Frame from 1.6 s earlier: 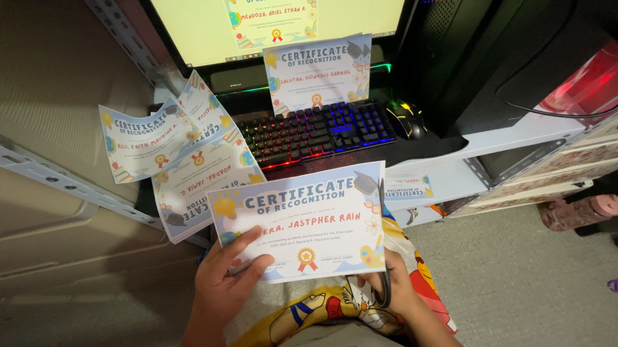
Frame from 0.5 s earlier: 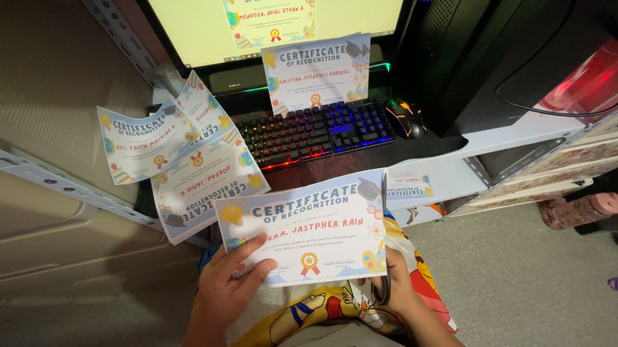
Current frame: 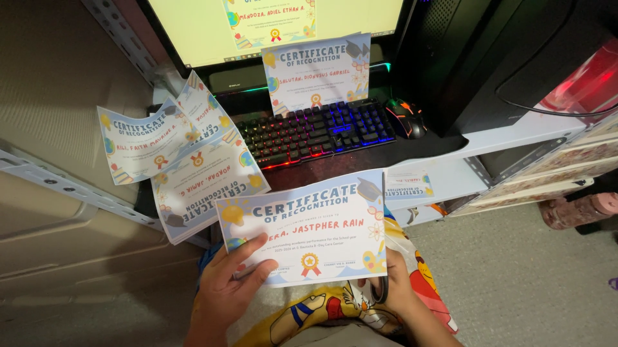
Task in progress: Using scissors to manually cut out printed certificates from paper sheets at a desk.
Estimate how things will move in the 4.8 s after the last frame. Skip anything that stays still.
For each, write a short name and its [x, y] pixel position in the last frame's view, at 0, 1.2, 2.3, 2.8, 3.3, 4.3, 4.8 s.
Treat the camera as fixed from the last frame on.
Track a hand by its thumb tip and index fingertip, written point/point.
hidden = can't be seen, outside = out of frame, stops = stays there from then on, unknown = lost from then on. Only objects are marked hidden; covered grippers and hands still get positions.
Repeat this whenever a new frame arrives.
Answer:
certificate printed Rivera, Jastpher Rain: [303, 231] [276, 215] [301, 206] [261, 183] [265, 172] stops
black and white scissors: [383, 270] [381, 228] [398, 217] [357, 251] stops
left hand: [271, 268]/[262, 240] [248, 253]/[235, 229] [298, 249]/[262, 207] [262, 234]/[251, 200] [265, 226]/[251, 188] [269, 226]/[257, 189] [270, 226]/[256, 188]
right hand: [364, 267]/[360, 272] [366, 259]/[361, 261] [354, 239]/[362, 233] [355, 283]/[345, 281] [363, 299]/[350, 291] [360, 293]/[353, 292] [363, 292]/[354, 287]

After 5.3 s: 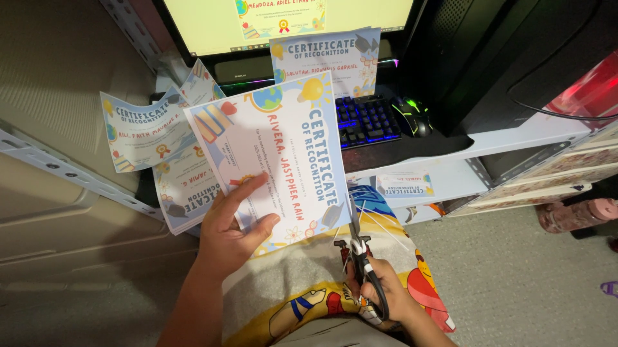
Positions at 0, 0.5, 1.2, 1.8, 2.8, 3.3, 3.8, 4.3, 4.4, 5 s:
certificate printed Rivera, Jastpher Rain: [272, 165] [272, 164] [274, 163] [275, 163] [290, 182] [288, 171] [292, 184] [290, 183] [290, 183] [303, 193]
left hand: [273, 220]/[261, 180] [273, 219]/[261, 181] [275, 218]/[262, 178] [275, 219]/[264, 178] [282, 225]/[273, 187] [282, 222]/[264, 181] [279, 222]/[268, 198] [279, 220]/[268, 194] [279, 219]/[268, 194] [287, 227]/[280, 198]
right hand: [364, 286]/[353, 285] [366, 283]/[356, 290] [366, 281]/[357, 288] [365, 280]/[359, 290] [367, 279]/[358, 286] [362, 280]/[355, 286] [361, 286]/[353, 286] [358, 281]/[352, 287] [358, 282]/[353, 285] [355, 274]/[354, 279]

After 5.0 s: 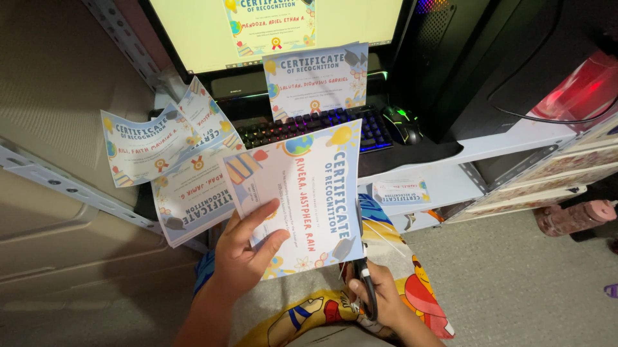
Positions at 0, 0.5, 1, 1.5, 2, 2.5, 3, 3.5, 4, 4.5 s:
certificate printed Rivera, Jastpher Rain: [297, 201] [298, 201] [306, 208] [315, 216] [314, 215] [319, 222] [323, 228] stops
black and white scissors: [363, 260] [363, 264] [367, 265] [373, 266] [372, 265] [375, 265] [379, 262] stops
left hand: [282, 235]/[275, 207] [285, 237]/[278, 208] [289, 241]/[282, 212] [295, 247]/[290, 219] [295, 246]/[289, 217] [300, 251]/[295, 222] [304, 256]/[302, 225] stops
right hand: [351, 280]/[350, 286] [350, 278]/[349, 285] [351, 276]/[346, 277] [356, 276]/[347, 277] [355, 272]/[350, 282] [357, 271]/[348, 274] [354, 275]/[348, 261] [358, 273]/[350, 261] [356, 271]/[349, 253] [358, 266]/[350, 253]

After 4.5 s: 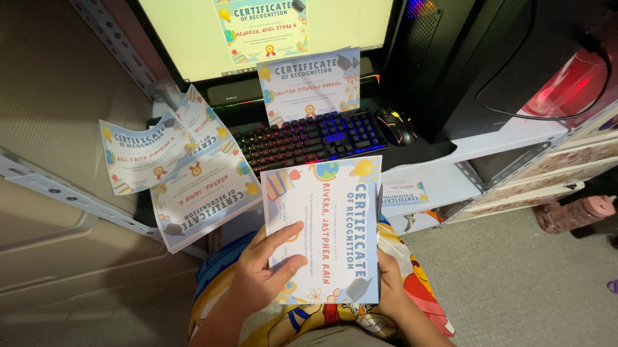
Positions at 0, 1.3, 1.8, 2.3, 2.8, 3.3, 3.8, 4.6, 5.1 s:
certificate printed Rivera, Jastpher Rain: [322, 232] [314, 228] [311, 224] [310, 224] [310, 223] [311, 227] [315, 231] stops
right hand: [356, 266]/[347, 253] [349, 275]/[344, 255] [349, 278]/[343, 260] [353, 274]/[346, 265] stops

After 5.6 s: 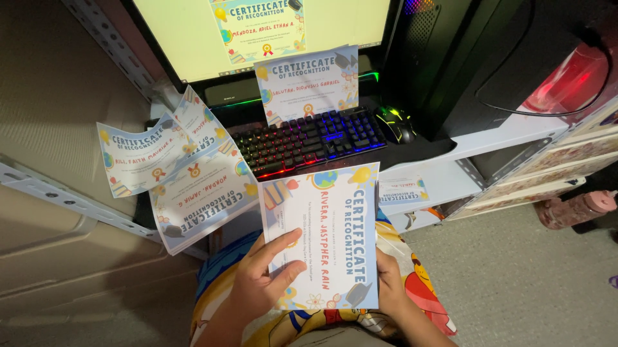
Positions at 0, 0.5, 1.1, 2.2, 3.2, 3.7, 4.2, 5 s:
certificate printed Rivera, Jastpher Rain: [320, 237] [322, 241] [325, 245] [296, 231] [290, 209] [237, 186] [245, 185] [245, 185]
black and white scissors: [378, 267] [380, 266] [381, 266] [384, 203] [394, 197] [352, 245] stops
left hand: [300, 266]/[296, 236] [302, 269]/[300, 238] [304, 271]/[302, 241] [276, 253]/[273, 216] [258, 236]/[248, 212] [214, 216]/[204, 201] [222, 216]/[212, 200] [223, 216]/[212, 200]
right hand: [356, 265]/[347, 258] [358, 263]/[348, 247] [360, 260]/[350, 245] [367, 233]/[360, 234] [353, 226]/[360, 220] [355, 278]/[341, 273] stops

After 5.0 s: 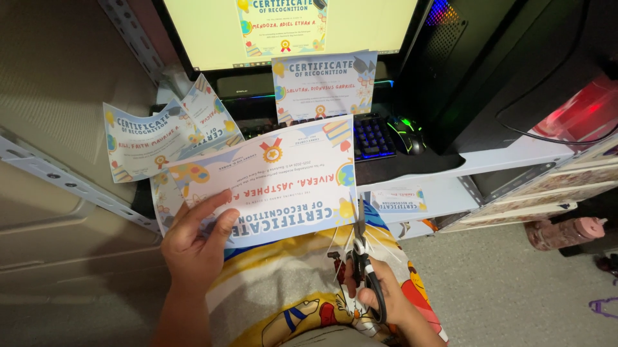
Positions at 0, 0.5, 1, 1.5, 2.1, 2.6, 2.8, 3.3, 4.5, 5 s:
certificate printed Rivera, Jastpher Rain: [258, 184] [259, 183] [260, 185] [260, 185] [261, 185] [261, 185] [262, 185] [265, 188] [291, 205] [291, 206]
left hand: [232, 214]/[222, 197] [233, 216]/[225, 198] [234, 217]/[224, 200] [235, 217]/[225, 201] [236, 218]/[226, 201] [236, 219]/[226, 203] [237, 219]/[227, 203] [239, 221]/[230, 205] [251, 235]/[246, 216] [252, 236]/[246, 217]
right hand: [363, 290]/[348, 282] [365, 290]/[348, 281] [364, 284]/[347, 281] [364, 280]/[347, 281] [364, 283]/[349, 286] [366, 281]/[350, 284] [366, 281]/[352, 286] [364, 281]/[355, 293] [359, 276]/[351, 283] [358, 272]/[355, 284]

